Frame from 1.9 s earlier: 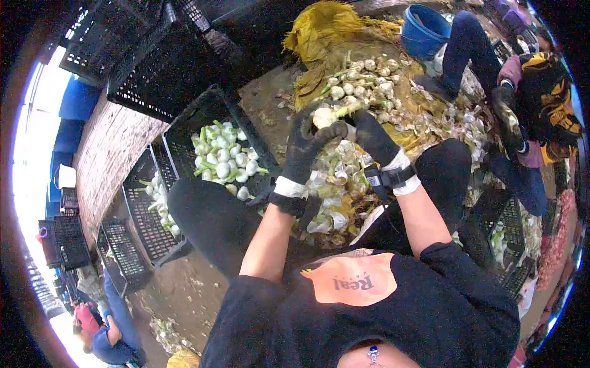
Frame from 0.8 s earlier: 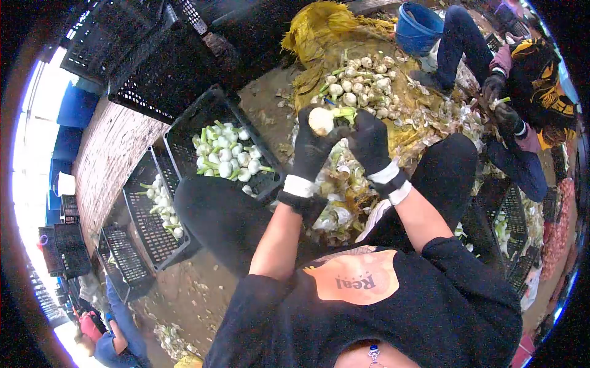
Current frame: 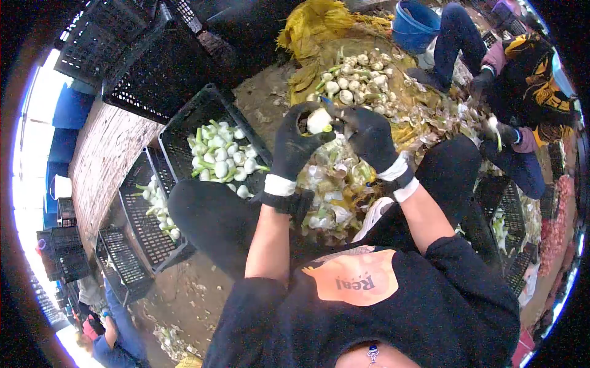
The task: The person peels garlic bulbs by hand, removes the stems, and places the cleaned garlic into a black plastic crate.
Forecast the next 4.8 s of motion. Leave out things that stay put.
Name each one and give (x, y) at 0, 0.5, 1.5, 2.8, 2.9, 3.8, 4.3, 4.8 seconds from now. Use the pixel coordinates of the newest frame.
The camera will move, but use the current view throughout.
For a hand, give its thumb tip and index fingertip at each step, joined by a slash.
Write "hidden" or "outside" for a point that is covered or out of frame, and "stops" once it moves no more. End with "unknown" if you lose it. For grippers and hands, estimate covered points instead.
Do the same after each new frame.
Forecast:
garlic bulb with stem: (318, 121) (322, 127) (295, 124) (265, 172) stops
garlic bulb with stem: hidden hidden hidden (345, 99) (338, 99) (326, 103) (325, 104) (320, 97)
left hand: (327, 134)/(310, 109) (316, 120)/(315, 110) (291, 117)/(295, 111) (285, 128)/(275, 120) (295, 123)/(287, 116) (337, 121)/(311, 90) (330, 123)/(304, 85) (326, 107)/(300, 82)
right hand: (345, 122)/(337, 109) (334, 122)/(332, 112) (329, 137)/(331, 126) (342, 104)/(343, 93) (335, 103)/(336, 94) (335, 102)/(329, 103) (334, 107)/(329, 107) (333, 106)/(330, 100)

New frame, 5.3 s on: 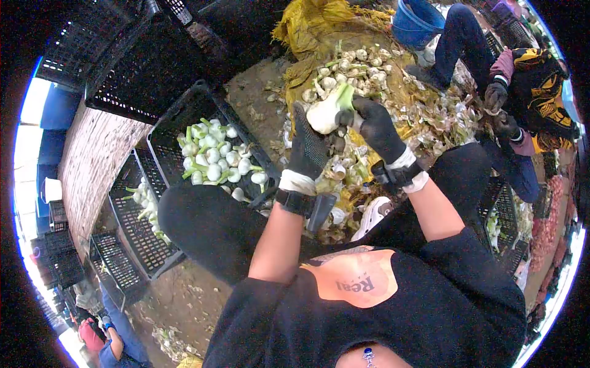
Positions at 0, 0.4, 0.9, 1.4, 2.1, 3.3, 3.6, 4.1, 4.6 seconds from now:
garlic bulb with stem: (323, 116) (324, 114) (338, 135) (306, 120) (308, 124) (237, 155) stops
garlic bulb with stem: hidden hidden hidden hidden hidden (307, 103) (317, 109) (316, 111) (330, 115)
left hand: (334, 117)/(332, 106) (336, 131)/(307, 97) (322, 119)/(325, 100) (317, 121)/(299, 105) (305, 115)/(305, 106) (314, 114)/(292, 90) (331, 121)/(300, 90) (318, 107)/(304, 88) (334, 129)/(311, 102)
right hand: (336, 114)/(339, 106) (335, 131)/(332, 124) (348, 119)/(352, 115) (320, 133)/(317, 119) (353, 110)/(349, 95) (315, 110)/(312, 106) (326, 105)/(323, 106) (328, 106)/(327, 95) (345, 102)/(345, 85)

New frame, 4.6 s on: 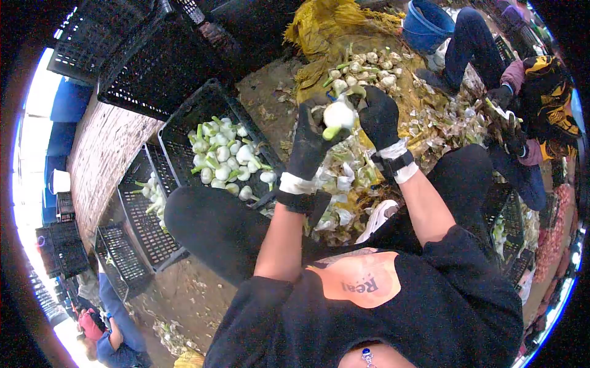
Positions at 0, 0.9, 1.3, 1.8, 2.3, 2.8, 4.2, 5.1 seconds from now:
garlic bulb with stem: (338, 116) (340, 120) (337, 118) (313, 115) (301, 117) (303, 115) hidden hidden
left hand: (341, 130)/(319, 102) (337, 122)/(327, 104) (338, 128)/(322, 102) (325, 120)/(313, 106) (318, 118)/(306, 105) (313, 117)/(304, 106) (335, 153)/(336, 142) (333, 123)/(317, 98)
right hand: (354, 104)/(354, 87) (357, 114)/(355, 109) (358, 111)/(357, 107) (334, 128)/(331, 114) (338, 117)/(345, 104) (337, 116)/(334, 106) (328, 145)/(325, 117) (353, 93)/(351, 89)

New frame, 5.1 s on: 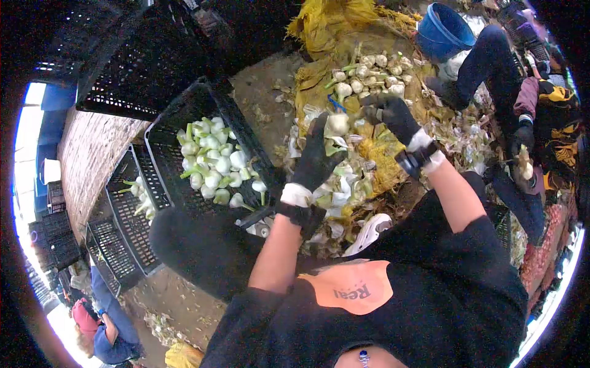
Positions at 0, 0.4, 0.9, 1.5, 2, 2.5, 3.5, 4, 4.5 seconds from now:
garlic bulb with stem: (336, 125) (340, 138) (340, 150) (347, 155) (340, 170) (340, 159) (302, 140) hidden hidden
garlic bulb with stem: (343, 90) (343, 90) (343, 90) (343, 90) (343, 90) (343, 90) (343, 90) (343, 90) (349, 104)
left hand: (336, 145)/(322, 117) (338, 148)/(332, 121) (350, 164)/(340, 138) (359, 177)/(346, 146) (345, 180)/(327, 153) (328, 153)/(325, 136) (296, 132)/(290, 120) (259, 137)/(235, 117) (300, 128)/(283, 108)
right hand: (361, 110)/(359, 104) (351, 138)/(343, 140) (355, 146)/(344, 144) (364, 138)/(368, 132) (360, 171)/(356, 165) (360, 156)/(358, 154) (337, 142)/(333, 134) (322, 104)/(328, 103) (351, 103)/(356, 103)

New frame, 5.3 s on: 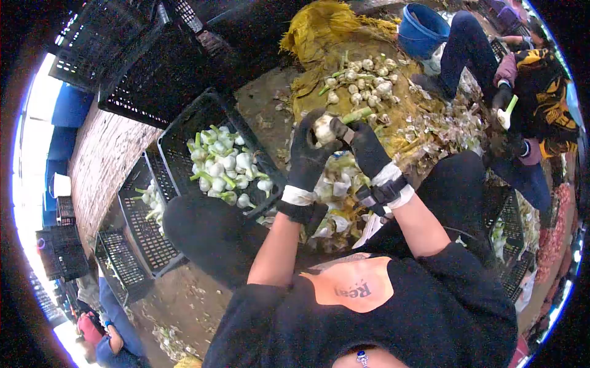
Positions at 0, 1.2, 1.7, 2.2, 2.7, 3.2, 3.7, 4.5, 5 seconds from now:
garlic bulb with stem: (325, 129) (318, 137) (316, 145) (321, 154) (298, 136) (304, 138) (310, 128) (247, 161) (213, 181)
left hand: (336, 142)/(313, 111) (325, 137)/(313, 122) (300, 138)/(300, 121) (327, 148)/(317, 119) (265, 129)/(269, 110) (310, 136)/(298, 116) (321, 136)/(310, 120) (240, 135)/(223, 124) (290, 140)/(273, 123)
right hand: (329, 125)/(325, 130) (332, 149)/(329, 139) (346, 136)/(345, 123) (330, 149)/(333, 145) (338, 161)/(339, 149) (330, 144)/(322, 144) (327, 147)/(324, 138) (333, 158)/(335, 151) (341, 111)/(346, 107)

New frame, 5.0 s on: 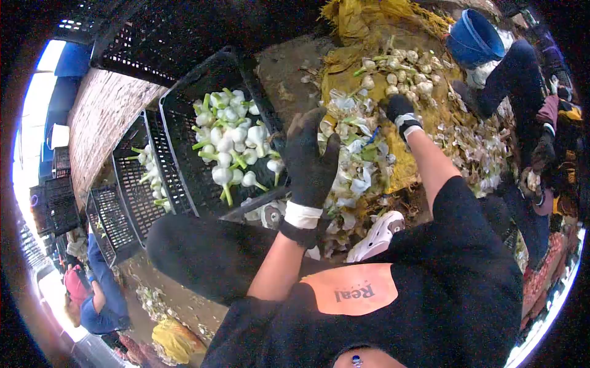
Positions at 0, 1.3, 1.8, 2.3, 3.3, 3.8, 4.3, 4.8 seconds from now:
garlic bulb with stem: hidden (378, 141) (362, 142) (387, 149) (375, 164) (367, 144) (371, 151) (360, 144)
left hand: (324, 138)/(308, 113) (381, 154)/(363, 114) (367, 143)/(367, 123) (394, 175)/(383, 137) (382, 146)/(382, 131) (370, 145)/(369, 133) (375, 153)/(368, 130) (356, 135)/(354, 120)
right hand: (376, 103)/(381, 100) (384, 141)/(374, 140) (379, 141)/(378, 131) (404, 133)/(407, 118) (386, 155)/(391, 147) (395, 138)/(395, 133) (382, 158)/(378, 143) (374, 149)/(376, 150)

